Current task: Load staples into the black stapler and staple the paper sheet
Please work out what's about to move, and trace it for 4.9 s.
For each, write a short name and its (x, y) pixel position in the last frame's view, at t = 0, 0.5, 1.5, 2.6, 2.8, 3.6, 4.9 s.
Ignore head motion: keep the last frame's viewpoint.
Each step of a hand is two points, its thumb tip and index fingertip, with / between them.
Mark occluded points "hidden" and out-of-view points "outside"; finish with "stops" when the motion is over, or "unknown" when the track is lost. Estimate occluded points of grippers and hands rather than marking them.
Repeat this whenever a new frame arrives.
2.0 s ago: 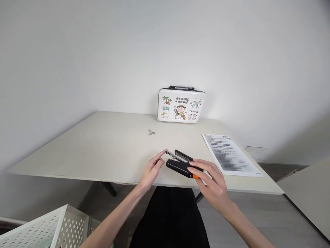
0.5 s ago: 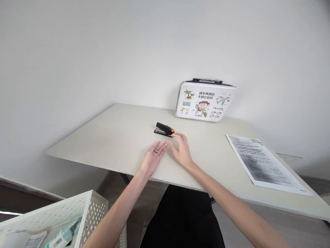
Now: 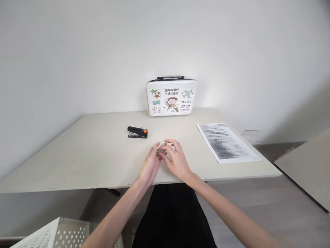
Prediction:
printed paper sheet: (225, 142) (223, 140) (204, 147) (217, 142) (219, 141) (220, 143) (141, 171)
strip of silver staples: (161, 151) (191, 148) (243, 143) stops
left hand: (157, 146)/(162, 143) (153, 150)/(153, 152) (153, 154)/(155, 156) (150, 154)/(152, 156) (150, 154)/(151, 156) (149, 155)/(151, 156) (153, 155)/(147, 146)
right hand: (162, 153)/(160, 150) (227, 144)/(227, 145) (218, 155)/(213, 146) (216, 153)/(212, 144) (211, 154)/(212, 144) (211, 153)/(213, 144) (201, 156)/(200, 152)

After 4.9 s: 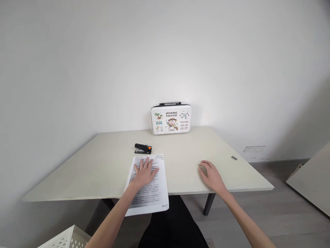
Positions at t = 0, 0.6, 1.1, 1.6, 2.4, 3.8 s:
black stapler with orange button: (143, 149) (143, 149) (143, 149) (143, 149) (142, 143) (188, 168)
printed paper sheet: (147, 183) (139, 175) (137, 172) stops
left hand: (158, 168)/(153, 161) (150, 162)/(147, 156) (147, 160)/(146, 155) (147, 160)/(145, 155) (142, 145)/(142, 142) (180, 172)/(177, 171)

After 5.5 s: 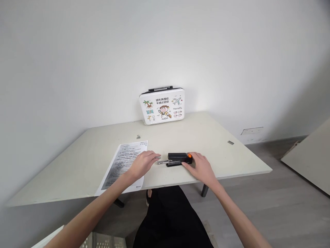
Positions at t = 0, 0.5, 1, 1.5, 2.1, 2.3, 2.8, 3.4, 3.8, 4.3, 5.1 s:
printed paper sheet: (124, 166) (124, 166) (124, 166) (124, 166) (124, 166) (124, 166) (124, 166) (124, 166) (124, 166) (124, 166) (133, 174)
strip of silver staples: (158, 157) (164, 161) (165, 161) (165, 162) (165, 163) (166, 163) (165, 163) (166, 164) (163, 170) hidden hidden
left hand: (159, 158)/(161, 157) (161, 161)/(163, 161) (162, 161)/(162, 162) (162, 162)/(163, 162) (162, 163)/(162, 163) (161, 163)/(162, 163) (161, 163)/(162, 164) (163, 164)/(163, 164) (160, 171)/(161, 171) (172, 168)/(169, 166) (144, 147)/(138, 145)

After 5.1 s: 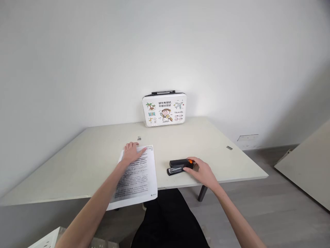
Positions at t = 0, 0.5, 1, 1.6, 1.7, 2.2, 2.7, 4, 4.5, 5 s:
black stapler with orange button: (180, 166) (181, 165) (183, 162) (180, 160) (178, 161) (175, 161) (175, 162) (173, 163) (172, 160) (181, 159)
printed paper sheet: (134, 175) (142, 196) (153, 203) (149, 197) (148, 195) (145, 185) (144, 187) (142, 181) (141, 177) (144, 161)
left hand: (145, 148)/(139, 146) (155, 158)/(152, 156) (163, 165)/(158, 160) (165, 179)/(170, 168) (165, 179)/(170, 168) (164, 177)/(170, 168) (165, 177)/(171, 169) (164, 176)/(170, 166) (162, 175)/(167, 166) (156, 162)/(161, 155)
right hand: (186, 167)/(187, 161) (186, 167)/(187, 161) (186, 165)/(188, 160) (181, 147)/(180, 152) (175, 147)/(175, 152) (168, 148)/(170, 155) (168, 149)/(170, 157) (170, 153)/(171, 156) (170, 150)/(170, 156) (181, 161)/(181, 159)

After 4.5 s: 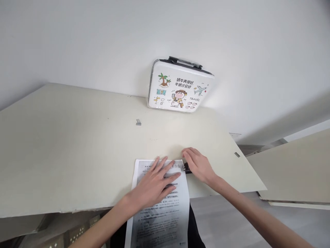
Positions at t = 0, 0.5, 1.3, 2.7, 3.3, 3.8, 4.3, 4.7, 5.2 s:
black stapler with orange button: (188, 167) (197, 166) (214, 160) (170, 138) stops
printed paper sheet: (159, 205) (156, 184) (182, 160) (214, 148) stops
left hand: (176, 188)/(182, 175) (166, 167)/(173, 156) (174, 163)/(176, 148) (157, 136)/(158, 133) (155, 134)/(157, 134) (155, 134)/(157, 136) (153, 131)/(154, 133) (147, 127)/(148, 128) (143, 126)/(144, 127)
right hand: (187, 153)/(183, 160) (198, 169)/(196, 165) (214, 161)/(214, 160) (170, 140)/(170, 137) (188, 127)/(181, 133) (189, 127)/(185, 133) (181, 133)/(177, 135) stops

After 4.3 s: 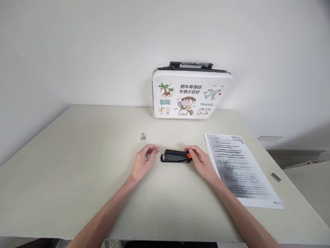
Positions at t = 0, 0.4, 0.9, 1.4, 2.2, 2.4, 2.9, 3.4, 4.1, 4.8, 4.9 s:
black stapler with orange button: (176, 156) (176, 156) (176, 156) (176, 158) (180, 154) (182, 152) (177, 150) (150, 132) (149, 129) stops
strip of silver staples: hidden hidden hidden hidden hidden hidden hidden hidden (165, 160) (276, 173) (276, 174)
left hand: (156, 150)/(158, 151) (149, 145)/(151, 145) (145, 144)/(147, 144) (148, 141)/(156, 145) (151, 147)/(155, 146) (157, 153)/(159, 143) (161, 157)/(159, 160) (151, 150)/(153, 154) (152, 147)/(164, 149) (156, 147)/(161, 148) (156, 146)/(161, 148)
right hand: (190, 150)/(185, 152) (190, 150)/(184, 153) (190, 151)/(183, 153) (185, 161)/(180, 157) (191, 160)/(185, 156) (191, 158)/(187, 153) (179, 153)/(182, 149) (150, 136)/(154, 133) (169, 163)/(168, 160) (279, 178)/(280, 179) (279, 180)/(281, 181)

